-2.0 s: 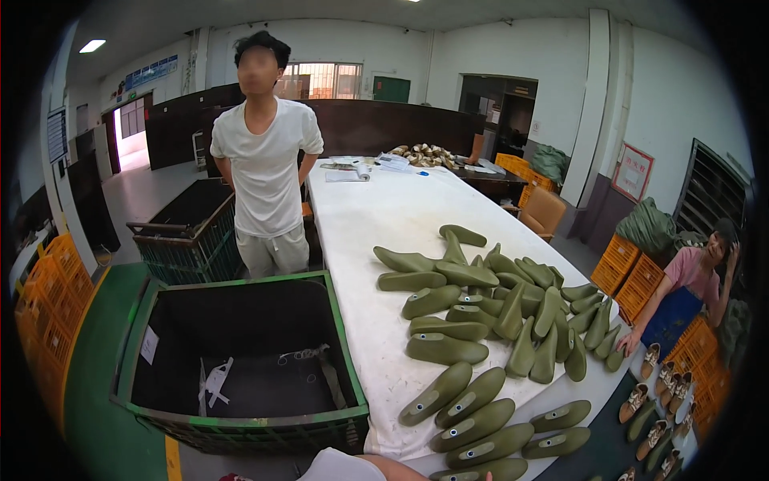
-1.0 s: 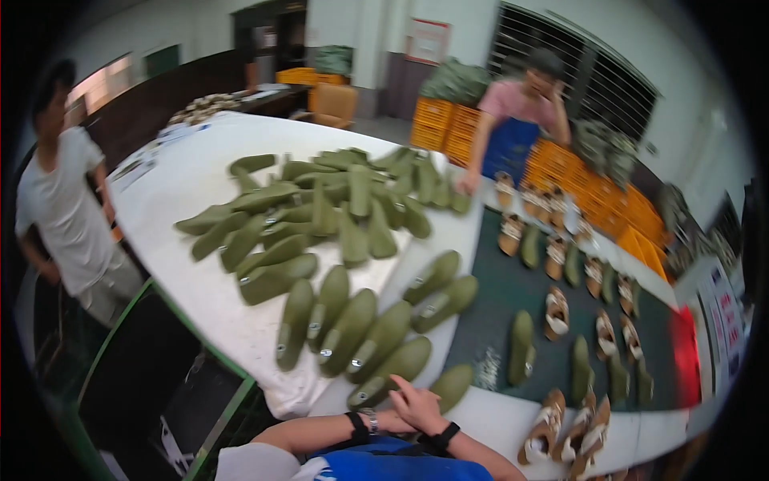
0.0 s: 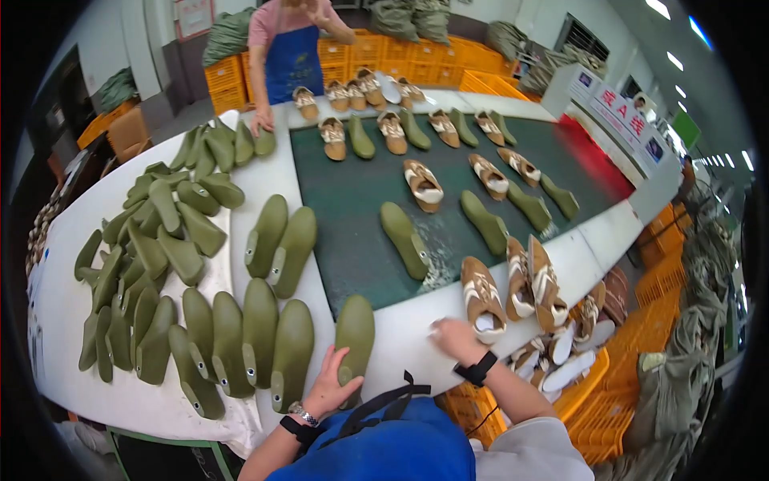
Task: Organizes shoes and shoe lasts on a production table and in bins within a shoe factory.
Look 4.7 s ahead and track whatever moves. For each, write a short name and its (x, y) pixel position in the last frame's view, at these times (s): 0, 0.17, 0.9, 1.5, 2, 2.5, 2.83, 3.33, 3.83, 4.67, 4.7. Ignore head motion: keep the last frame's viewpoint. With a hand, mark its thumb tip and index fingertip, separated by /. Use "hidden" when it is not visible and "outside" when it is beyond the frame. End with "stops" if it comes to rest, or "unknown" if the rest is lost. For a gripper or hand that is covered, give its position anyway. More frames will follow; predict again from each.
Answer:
brown and white shoe upper: (482, 299) (487, 290) (373, 347) (361, 258) (375, 192) stops
left hand: (362, 383)/(348, 351) (359, 382)/(345, 348) (294, 311)/(301, 306) (292, 347)/(281, 330) (285, 366)/(282, 358) (309, 366)/(301, 352) (311, 361)/(302, 347) (303, 369)/(296, 356) (300, 374)/(288, 358) stops
right hand: (432, 346)/(433, 338) (477, 333)/(477, 321) (439, 330)/(427, 327) (387, 285)/(387, 273) (351, 273)/(346, 262) (335, 363)/(330, 360) (332, 359)/(326, 358) (330, 370)/(323, 371) (323, 379)/(323, 378) (326, 374)/(324, 373) (327, 371)/(324, 370)

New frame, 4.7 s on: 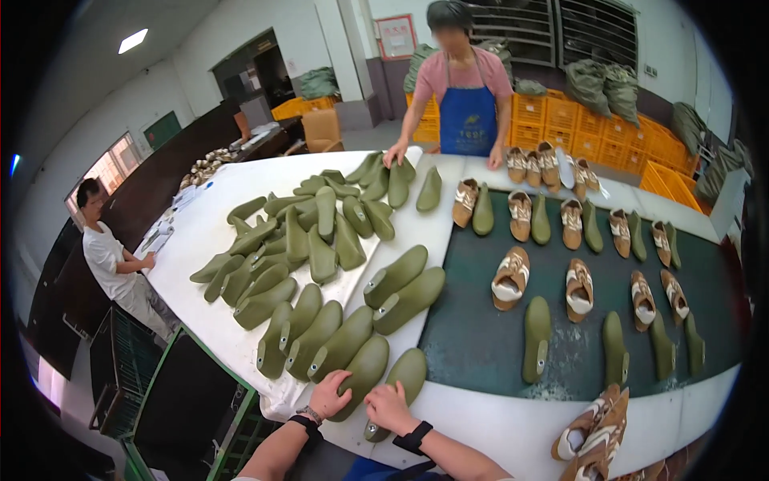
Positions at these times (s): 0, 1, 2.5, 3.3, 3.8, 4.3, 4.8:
green shoe last: (400, 387) (463, 320) (447, 328) (447, 328) (447, 328) (485, 334) (484, 335)
brown and white shoe upper: (604, 438) (604, 438) (487, 403) (459, 295) (462, 269) (470, 273) (470, 273)
left hand: (352, 389)/(349, 372) (353, 395)/(351, 377) (458, 349)/(474, 352) (362, 391)/(359, 375) (356, 392)/(356, 379) (353, 386)/(356, 374) (381, 332)/(381, 313)
right hand: (373, 405)/(372, 402) (458, 346)/(459, 326) (510, 471)/(495, 432) (453, 332)/(457, 318) (461, 301)/(465, 287) (467, 350)/(481, 328) (562, 468)/(571, 459)

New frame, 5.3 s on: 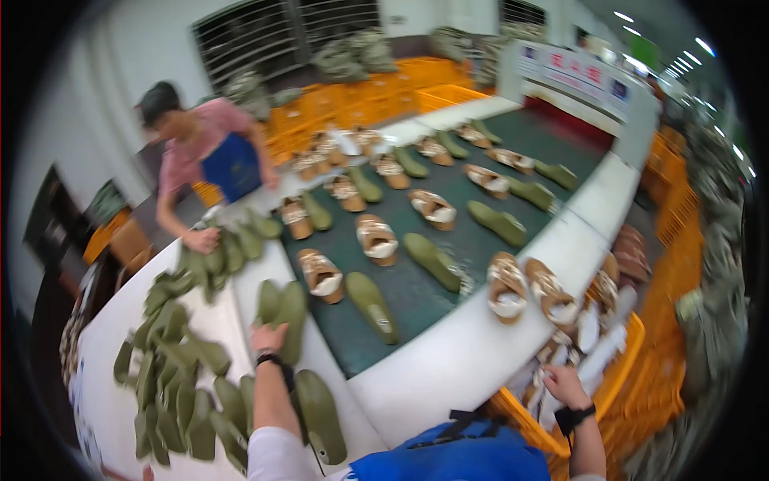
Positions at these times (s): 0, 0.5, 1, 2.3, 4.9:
brown and white shoe upper: (506, 286) (506, 286) (503, 291) (538, 300) (394, 399)
brown and white shoe upper: hidden (623, 303) (623, 303) (632, 302) (555, 288)
left hand: (286, 326)/(270, 329) (337, 324)/(331, 305) (497, 335)/(502, 313) (531, 314)/(519, 302) (418, 403)/(384, 397)
right hand: (545, 378)/(545, 369) (560, 324)/(557, 314) (557, 320)/(555, 309) (621, 323)/(630, 315) (531, 296)/(521, 290)

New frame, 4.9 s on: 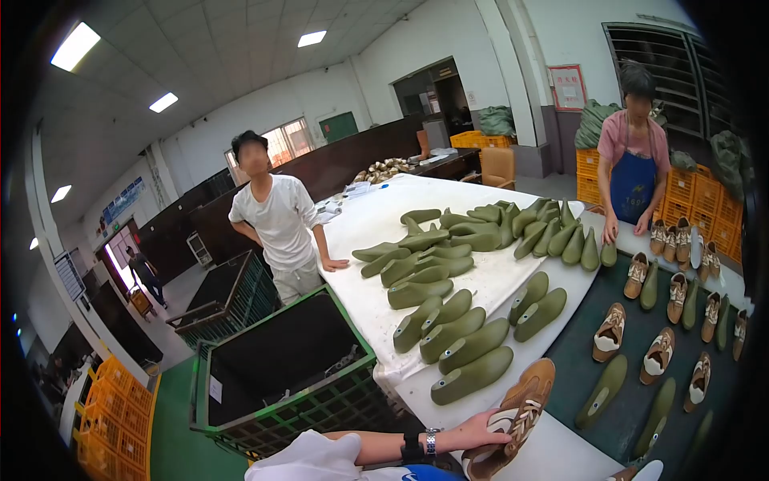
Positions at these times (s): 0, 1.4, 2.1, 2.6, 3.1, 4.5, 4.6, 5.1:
brown and white shoe upper: (511, 418) (539, 446) (543, 411) (544, 430) (563, 372) (500, 413) stops
brown and white shoe upper: hidden (544, 480) (540, 420) (571, 450) (552, 442) hidden hidden hidden
left hand: (509, 437)/(510, 413) (558, 419)/(558, 444) (541, 395)/(550, 403) (552, 403)/(545, 417) (549, 370)/(552, 379) (508, 404)/(509, 399) stops

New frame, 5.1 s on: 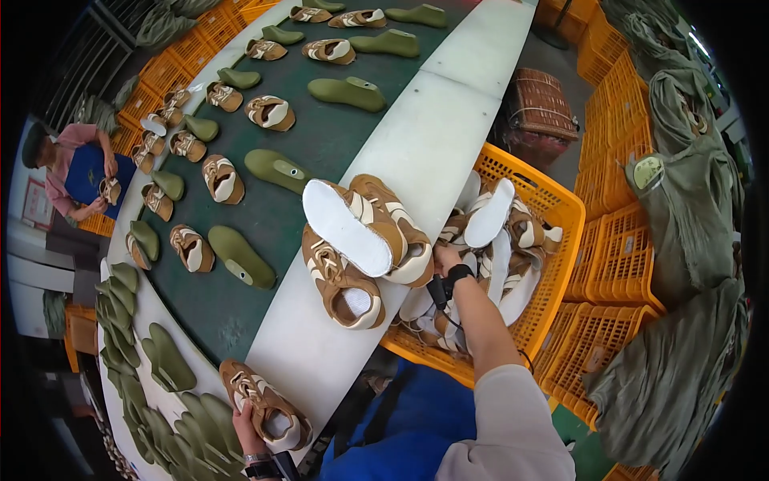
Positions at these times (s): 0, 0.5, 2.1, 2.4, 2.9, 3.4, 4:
brown and white shoe upper: (264, 405) (266, 401) (270, 417) (269, 421) (274, 419) (270, 434) (253, 408)
brown and white shoe upper: hidden (478, 274) hidden hidden hidden (258, 339) (309, 321)
left hand: (246, 402)/(245, 393) (245, 395)/(248, 388) (268, 418)/(262, 409) (266, 422)/(257, 412) (270, 420)/(263, 410) (265, 435)/(261, 428) (244, 411)/(238, 399)
right hand: (431, 244)/(431, 247) (486, 310)/(483, 286) (329, 360)/(309, 356) (331, 358)/(321, 347) (334, 362)/(321, 352) (302, 372)/(285, 348) (347, 358)/(336, 355)

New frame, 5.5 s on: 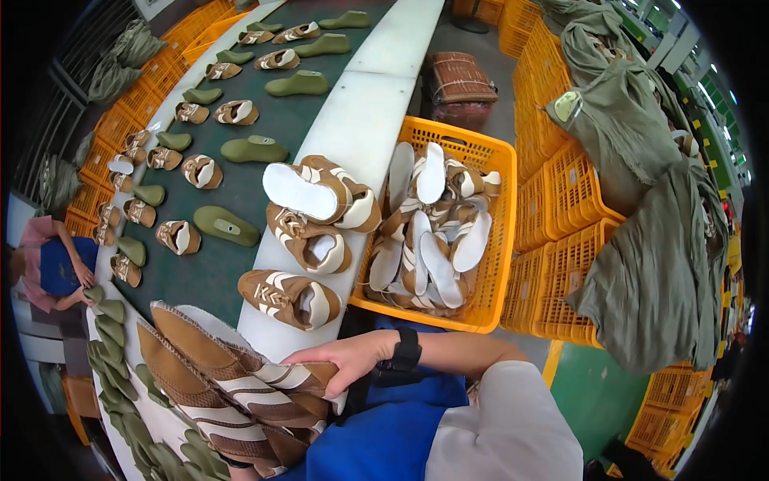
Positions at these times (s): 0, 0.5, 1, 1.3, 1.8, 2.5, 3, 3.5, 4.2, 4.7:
brown and white shoe upper: hidden hidden hidden (198, 387) (152, 431) (167, 411) (161, 408) (109, 377) (125, 376) (128, 393)
brown and white shoe upper: (246, 367) (225, 368) (209, 368) (201, 368) (150, 416) (160, 396) (158, 397) (110, 368) (123, 376) (127, 393)
brown and white shoe upper: (441, 269) (434, 259) (423, 258) (381, 202) (203, 387) (171, 386) (169, 384) (120, 362) (113, 368) (113, 368)
right hand: (331, 392)/(282, 358) (433, 294)/(430, 294) (438, 278)/(433, 279) (400, 262)/(384, 236) (270, 402)/(251, 382) (242, 393)/(234, 378) (238, 409)/(232, 397) (188, 412)/(163, 392) (230, 368)/(204, 358) (264, 422)/(248, 421)

